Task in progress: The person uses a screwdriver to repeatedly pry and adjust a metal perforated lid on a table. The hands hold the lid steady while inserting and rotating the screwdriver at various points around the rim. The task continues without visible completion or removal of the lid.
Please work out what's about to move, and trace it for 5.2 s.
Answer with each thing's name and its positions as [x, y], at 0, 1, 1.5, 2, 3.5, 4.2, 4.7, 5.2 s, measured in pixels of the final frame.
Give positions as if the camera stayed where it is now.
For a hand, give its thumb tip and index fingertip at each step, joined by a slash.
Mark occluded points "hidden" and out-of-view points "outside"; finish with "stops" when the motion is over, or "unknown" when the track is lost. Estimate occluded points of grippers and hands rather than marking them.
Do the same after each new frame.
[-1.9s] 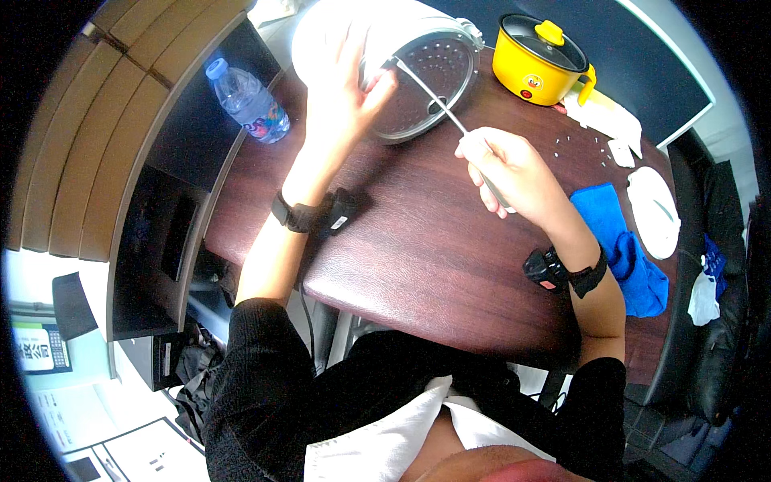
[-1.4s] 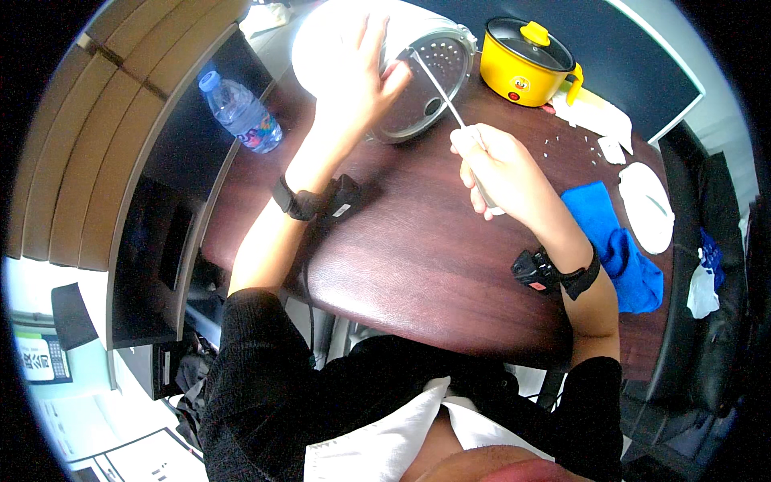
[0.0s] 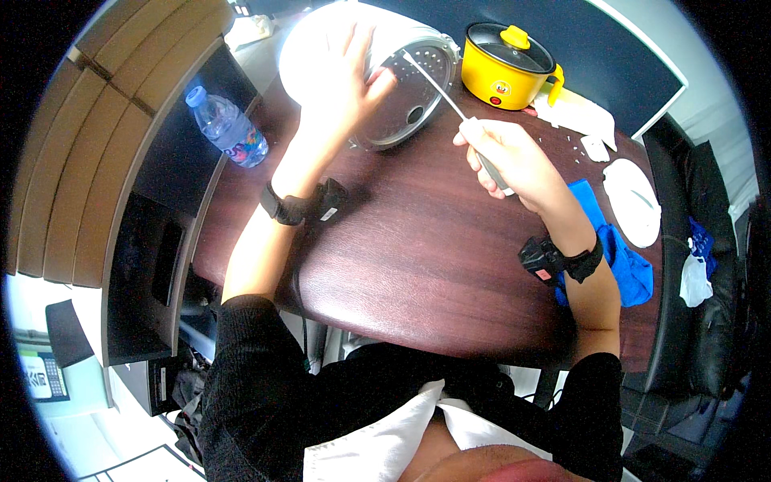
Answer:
grey-handled screwdriver: [465, 119] [476, 100] [453, 125] [462, 117] [466, 120] [456, 127] [476, 99] [450, 128]
right hand: [462, 126]/[458, 146] [473, 122]/[489, 120] [450, 126]/[445, 159] [451, 132]/[468, 127] [453, 127]/[460, 148] [444, 133]/[448, 157] [474, 121]/[488, 119] [435, 132]/[441, 160]

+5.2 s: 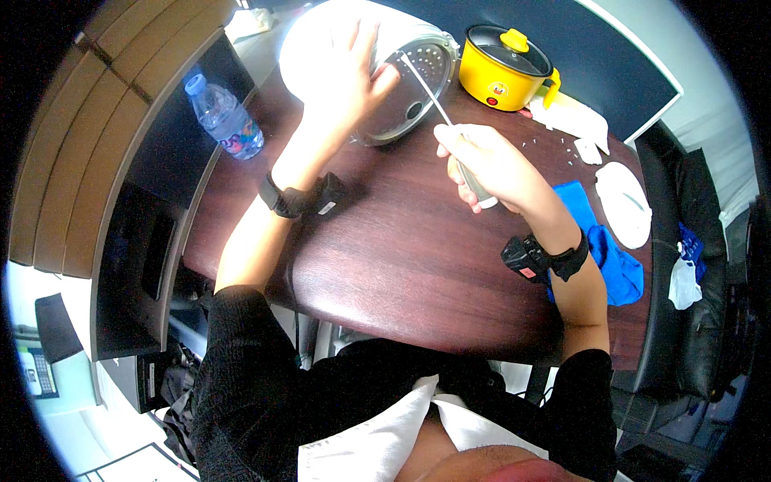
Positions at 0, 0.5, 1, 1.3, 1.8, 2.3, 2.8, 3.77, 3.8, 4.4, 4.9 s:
grey-handled screwdriver: [451, 125] [473, 106] [453, 121] [463, 120] [454, 123] [473, 108] [464, 118] [459, 122] [460, 122] [449, 122] [449, 127]
right hand: [437, 128]/[441, 157] [458, 123]/[480, 120] [449, 117]/[446, 156] [442, 132]/[465, 139] [450, 117]/[449, 156] [455, 128]/[478, 124] [449, 127]/[468, 136] [443, 127]/[452, 153] [443, 127]/[452, 153] [439, 123]/[441, 151] [439, 127]/[442, 156]

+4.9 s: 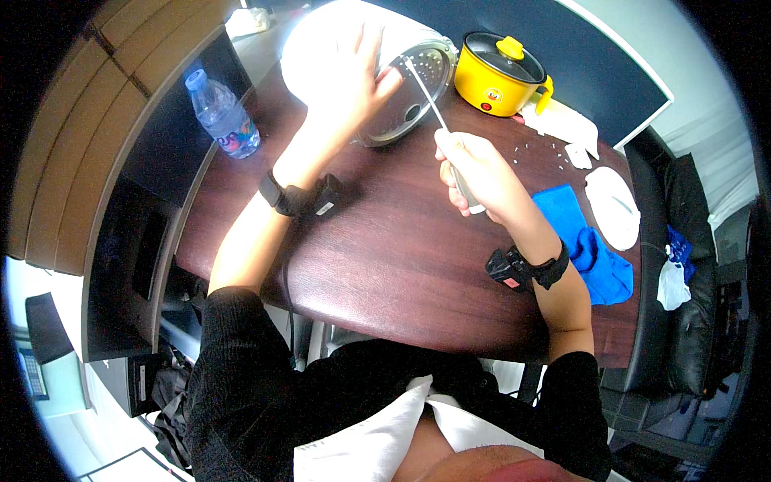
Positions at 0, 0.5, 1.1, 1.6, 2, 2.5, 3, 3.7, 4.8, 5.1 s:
grey-handled screwdriver: [446, 130] [465, 115] [453, 127] [450, 130] [462, 120] [460, 126] [446, 128] [455, 124] [455, 126] [475, 103]
right hand: [436, 131]/[438, 159] [456, 128]/[474, 123] [444, 130]/[446, 158] [438, 131]/[443, 159] [446, 134]/[465, 134] [458, 126]/[450, 152] [447, 130]/[437, 157] [452, 131]/[451, 149] [458, 125]/[454, 152] [474, 118]/[494, 113]

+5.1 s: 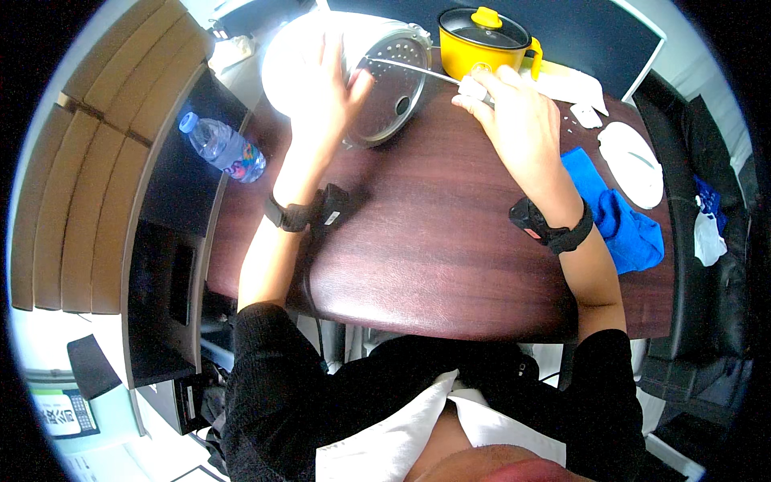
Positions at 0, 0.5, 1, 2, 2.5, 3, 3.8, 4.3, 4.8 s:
grey-handled screwdriver: [455, 82] [444, 107] [439, 109] [438, 111] [460, 84] [446, 103] [469, 68] [396, 40] [383, 41]
right hand: [457, 98]/[479, 88] [442, 108]/[452, 139] [438, 111]/[448, 141] [435, 116]/[453, 147] [462, 100]/[476, 90] [444, 109]/[451, 133] [464, 89]/[481, 88] [372, 58]/[382, 65] [370, 61]/[381, 55]

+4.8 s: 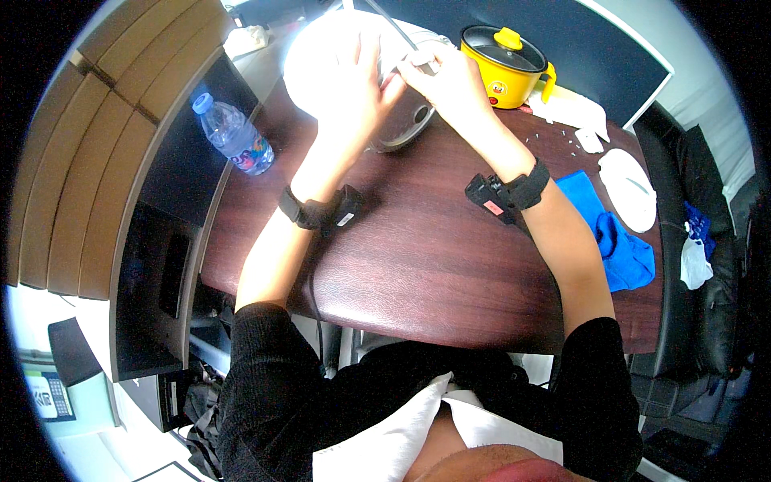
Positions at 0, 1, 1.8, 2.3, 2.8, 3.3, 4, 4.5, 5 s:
white rice cooker with perforated metal plate: [367, 77] [378, 79] [362, 88] [351, 93] [359, 89] [375, 83] [373, 74] stops
grey-handled screwdriver: [416, 49] [544, 112] [485, 58] [431, 41] [432, 40] [444, 34] [455, 42] [467, 96] [579, 121]
left hand: [396, 74]/[374, 32] [390, 72]/[376, 30] [362, 94]/[376, 37] [370, 92]/[352, 46] [363, 84]/[347, 48] [389, 80]/[362, 39] [391, 67]/[378, 26] [394, 63]/[381, 23] [386, 60]/[377, 22]
right hand: [401, 67]/[411, 62] [532, 126]/[543, 138] [462, 62]/[469, 75] [414, 42]/[411, 49] [418, 40]/[414, 53] [427, 35]/[432, 42] [441, 44]/[439, 48] [471, 97]/[458, 103] [570, 134]/[574, 138]

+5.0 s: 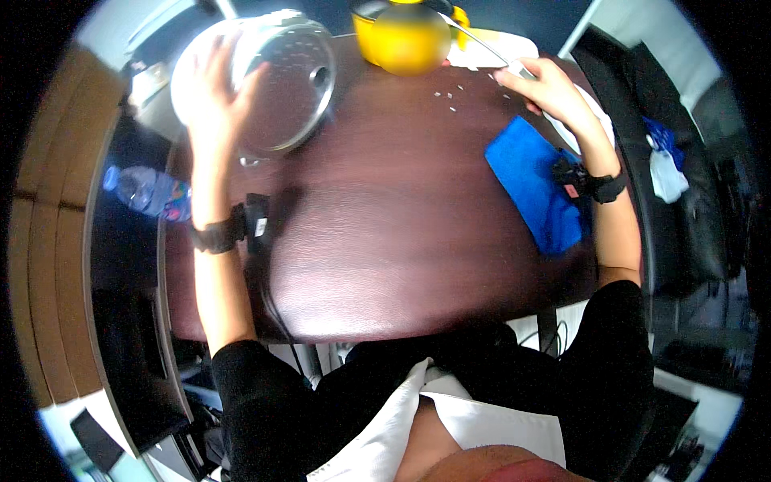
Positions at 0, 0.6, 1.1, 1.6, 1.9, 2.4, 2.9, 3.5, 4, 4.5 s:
grey-handled screwdriver: [506, 63] [566, 175] [583, 186] [588, 161] [526, 131] outside outside [357, 74] [348, 85] [347, 89]
blue cloth: [541, 186] [541, 186] [541, 186] [546, 194] [536, 196] [512, 195] stops
right hand: [498, 79]/[504, 82] [560, 193]/[570, 195] [572, 201]/[580, 197] [563, 166]/[569, 165] [523, 145]/[527, 136] outside outside [361, 78]/[356, 94] [347, 99]/[341, 103] [347, 107]/[342, 106]

